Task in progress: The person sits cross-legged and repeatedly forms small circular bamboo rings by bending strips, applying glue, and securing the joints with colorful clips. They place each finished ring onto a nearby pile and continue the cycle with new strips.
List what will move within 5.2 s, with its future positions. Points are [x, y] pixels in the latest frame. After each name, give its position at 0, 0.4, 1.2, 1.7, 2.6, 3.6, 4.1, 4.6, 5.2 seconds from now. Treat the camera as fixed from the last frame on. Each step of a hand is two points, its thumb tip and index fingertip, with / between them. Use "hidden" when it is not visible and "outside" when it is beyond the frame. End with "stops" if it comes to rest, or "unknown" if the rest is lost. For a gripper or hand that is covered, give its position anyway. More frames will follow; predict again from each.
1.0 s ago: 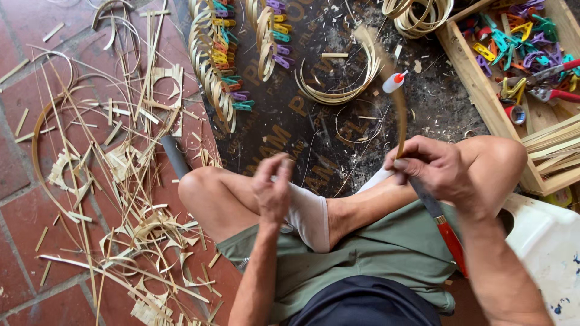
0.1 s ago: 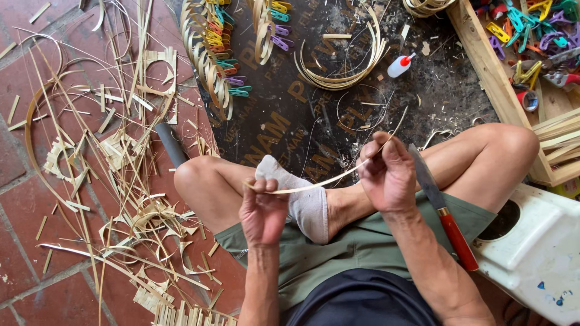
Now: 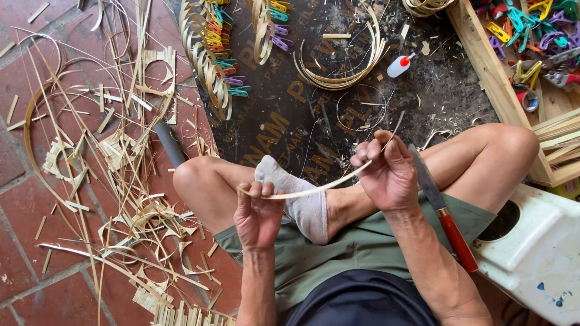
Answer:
thin bamboo strip: [337, 182] [316, 192] [318, 197] [317, 197] [324, 180] [306, 185] [303, 189] [298, 175] [287, 180]
left hand: [237, 192]/[244, 188] [297, 205]/[299, 197] [312, 204]/[311, 201] [312, 205]/[310, 201] [321, 209]/[313, 196] [309, 218]/[304, 203] [312, 221]/[306, 203] [309, 194]/[305, 180] [302, 201]/[298, 187]
right hand: [396, 145]/[379, 135] [335, 187]/[328, 183] [330, 198]/[325, 191] [326, 198]/[322, 191] [329, 203]/[342, 198] [310, 209]/[320, 202] [313, 211]/[318, 201] [321, 195]/[322, 184] [305, 205]/[305, 200]

